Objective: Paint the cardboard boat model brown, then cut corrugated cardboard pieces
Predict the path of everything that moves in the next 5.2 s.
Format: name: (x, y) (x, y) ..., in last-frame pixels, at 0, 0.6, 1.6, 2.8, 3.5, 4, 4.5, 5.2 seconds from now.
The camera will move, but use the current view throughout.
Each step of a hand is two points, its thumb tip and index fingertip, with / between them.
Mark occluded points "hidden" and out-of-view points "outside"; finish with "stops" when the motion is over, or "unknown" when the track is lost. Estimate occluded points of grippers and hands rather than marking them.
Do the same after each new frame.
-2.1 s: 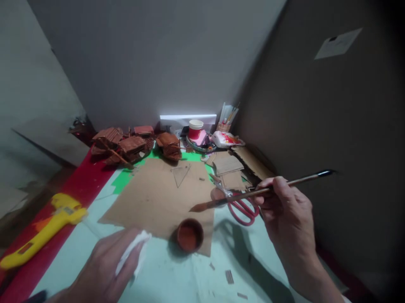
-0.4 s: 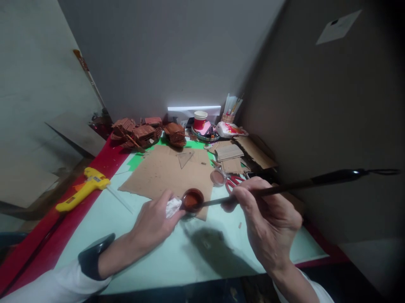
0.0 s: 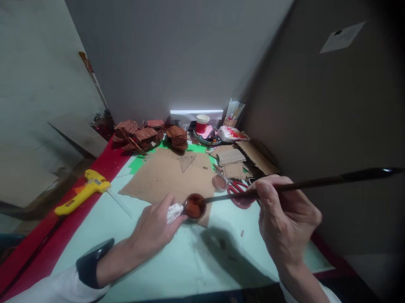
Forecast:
long dark paintbrush: (288, 186) (274, 165) (290, 184) (203, 150) (259, 179) (266, 177) stops
crumpled white tissue: (175, 212) (173, 216) (170, 216) (161, 216) (150, 203) (148, 202) (174, 240) (179, 220)
small pot of brown paint: (195, 207) (196, 207) (195, 207) (188, 211) (188, 211) (188, 211) (188, 211) (190, 199)
left hand: (182, 213)/(175, 208) (180, 214)/(175, 212) (179, 214)/(172, 216) (164, 211)/(163, 216) (157, 196)/(152, 206) (154, 196)/(153, 203) (178, 235)/(175, 243) (185, 211)/(179, 219)
right hand: (256, 181)/(254, 189) (241, 166)/(243, 173) (254, 186)/(255, 191) (182, 161)/(187, 168) (224, 186)/(226, 193) (239, 176)/(243, 190) unknown

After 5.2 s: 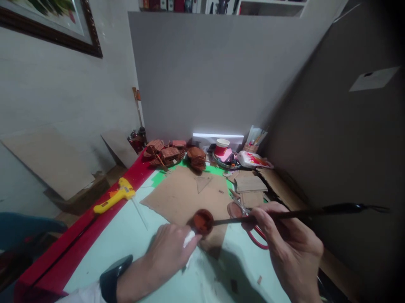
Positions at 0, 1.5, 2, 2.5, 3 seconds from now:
long dark paintbrush: (282, 215) (216, 236) (214, 215) (191, 221) (199, 215)
crumpled white tissue: (189, 242) (196, 257) (197, 230) (180, 218) (185, 224)
left hand: (196, 234)/(189, 242) (207, 234)/(209, 236) (213, 212)/(209, 212) (193, 205)/(188, 198) (203, 209)/(195, 208)
right hand: (255, 210)/(253, 218) (231, 256)/(213, 254) (220, 241)/(203, 231) (244, 178)/(244, 181) (233, 196)/(236, 193)

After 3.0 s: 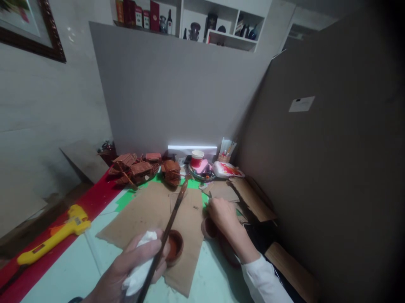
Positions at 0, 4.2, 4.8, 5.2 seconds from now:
long dark paintbrush: (161, 248) (182, 261) (182, 262) (169, 275)
crumpled white tissue: (141, 265) (156, 274) (155, 275) (154, 265)
clear tube brush cap: (210, 196) (210, 189) (209, 191) (223, 183)
left hand: (164, 242)/(158, 238) (176, 278)/(169, 279) (175, 276)/(166, 274) (180, 257)/(168, 266)
right hand: (208, 212)/(212, 207) (209, 193)/(213, 176) (210, 193)/(213, 177) (222, 188)/(228, 176)

